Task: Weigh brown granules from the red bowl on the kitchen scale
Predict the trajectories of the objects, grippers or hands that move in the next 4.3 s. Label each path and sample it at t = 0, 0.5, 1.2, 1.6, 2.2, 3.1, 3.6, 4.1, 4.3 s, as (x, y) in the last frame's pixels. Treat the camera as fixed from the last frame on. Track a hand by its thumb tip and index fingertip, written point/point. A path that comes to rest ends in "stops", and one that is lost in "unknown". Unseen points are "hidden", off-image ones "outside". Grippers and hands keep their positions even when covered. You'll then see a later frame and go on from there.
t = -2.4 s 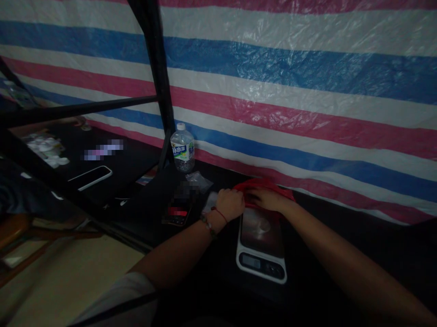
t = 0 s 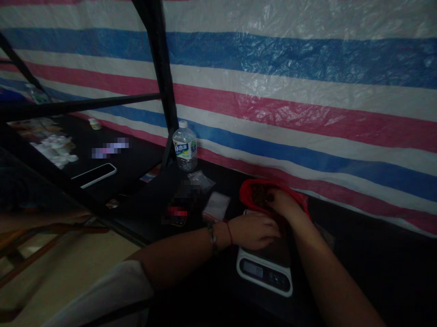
small clear cup: (267, 231) (268, 230) (261, 215) (260, 202) (266, 196) (260, 194) stops
left hand: (273, 244)/(281, 242) (277, 243)/(280, 226) (270, 223)/(272, 206) (265, 210)/(265, 202) (273, 202)/(273, 193) (266, 197)/(266, 188) (266, 200)/(265, 189) (264, 201)/(262, 189) (266, 203)/(265, 192)
right hand: (269, 201)/(265, 196) (270, 204)/(266, 200) (268, 201)/(263, 199) (269, 196)/(265, 196) (271, 195)/(266, 187) (284, 223)/(277, 224) (273, 200)/(269, 200) (270, 206)/(268, 202) (273, 202)/(268, 201)

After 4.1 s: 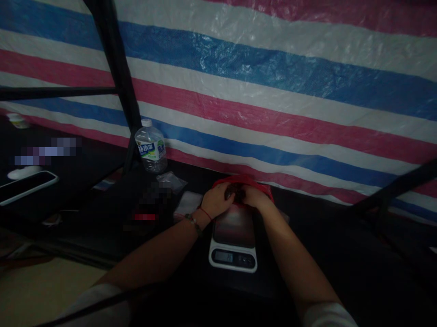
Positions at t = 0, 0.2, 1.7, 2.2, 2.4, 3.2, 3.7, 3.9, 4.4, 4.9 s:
right hand: (240, 199)/(238, 196) (242, 195)/(238, 195) (235, 198)/(229, 193) (238, 185)/(233, 183) (235, 189)/(227, 185) (235, 187)/(231, 189) (234, 186)/(231, 187) (237, 183)/(236, 186) (235, 209)/(233, 208) (247, 189)/(242, 188)

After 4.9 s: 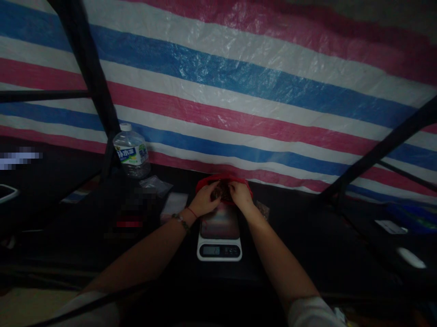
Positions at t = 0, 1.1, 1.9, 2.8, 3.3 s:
small clear cup: (216, 193) (222, 211) stops
small clear zip bag: hidden (178, 205) (208, 200) (196, 224) (181, 213)
left hand: (219, 199)/(221, 182) (180, 218)/(173, 220) (210, 211)/(206, 192) (194, 228)/(196, 216) (182, 210)/(189, 204)
right hand: (231, 186)/(226, 186) (247, 195)/(241, 189) (210, 210)/(202, 201) (200, 227)/(199, 231) (218, 211)/(219, 205)

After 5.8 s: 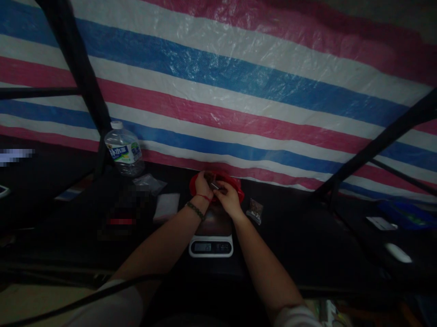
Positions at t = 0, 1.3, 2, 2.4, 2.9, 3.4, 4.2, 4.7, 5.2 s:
left hand: (207, 172)/(209, 174) (215, 168)/(224, 171) (220, 173)/(223, 175) (221, 172)/(222, 175) (223, 169)/(229, 176) (207, 189)/(207, 192) (220, 184)/(222, 186) (220, 175)/(221, 180) (219, 180)/(217, 186)
right hand: (214, 192)/(215, 183) (217, 191)/(218, 182) (218, 190)/(220, 181) (221, 186)/(222, 183) (218, 188)/(220, 183) (221, 188)/(223, 180) (216, 194)/(219, 185) (226, 187)/(223, 181) (226, 193)/(219, 188)

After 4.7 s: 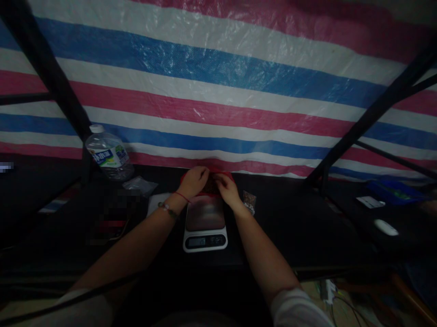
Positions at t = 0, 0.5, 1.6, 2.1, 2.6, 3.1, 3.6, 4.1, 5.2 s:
small clear cup: hidden hidden (200, 199) (203, 185) (201, 185) (201, 185) (201, 185) (200, 185) (206, 206)
left hand: (209, 170)/(211, 175) (207, 174)/(206, 181) (204, 210)/(206, 193) (207, 186)/(206, 184) (204, 187)/(206, 184) (203, 187)/(205, 183) (203, 188)/(206, 181) (203, 188)/(205, 181) (181, 198)/(188, 198)
right hand: (216, 182)/(213, 176) (218, 187)/(210, 183) (209, 186)/(205, 187) (206, 178)/(202, 177) (207, 183)/(200, 178) (207, 181)/(200, 180) (210, 178)/(207, 177) (207, 179)/(200, 179) (213, 182)/(206, 183)

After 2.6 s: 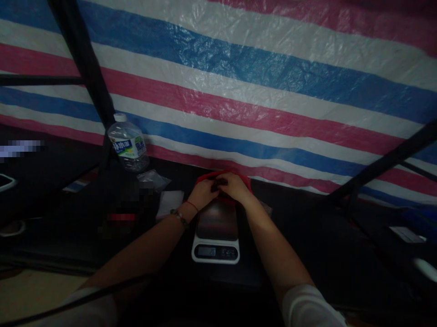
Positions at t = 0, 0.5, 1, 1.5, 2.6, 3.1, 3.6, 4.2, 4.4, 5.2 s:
small clear cup: (215, 188) (215, 188) (215, 187) (214, 187) (219, 212) (219, 212) (219, 212) (219, 212) (219, 212) hidden
left hand: (218, 191)/(220, 188) (217, 190)/(220, 186) (217, 191)/(221, 184) (217, 191)/(219, 183) (194, 200)/(201, 200) (196, 206)/(199, 207) (213, 207)/(215, 207) (218, 189)/(222, 188) (200, 181)/(204, 180) (181, 198)/(184, 192)
right hand: (221, 186)/(215, 180) (222, 185)/(215, 182) (225, 182)/(221, 179) (222, 183)/(215, 182) (229, 187)/(220, 186) (230, 190)/(221, 188) (233, 197)/(223, 196) (239, 193)/(232, 193) (239, 195)/(233, 196) (207, 205)/(210, 197)

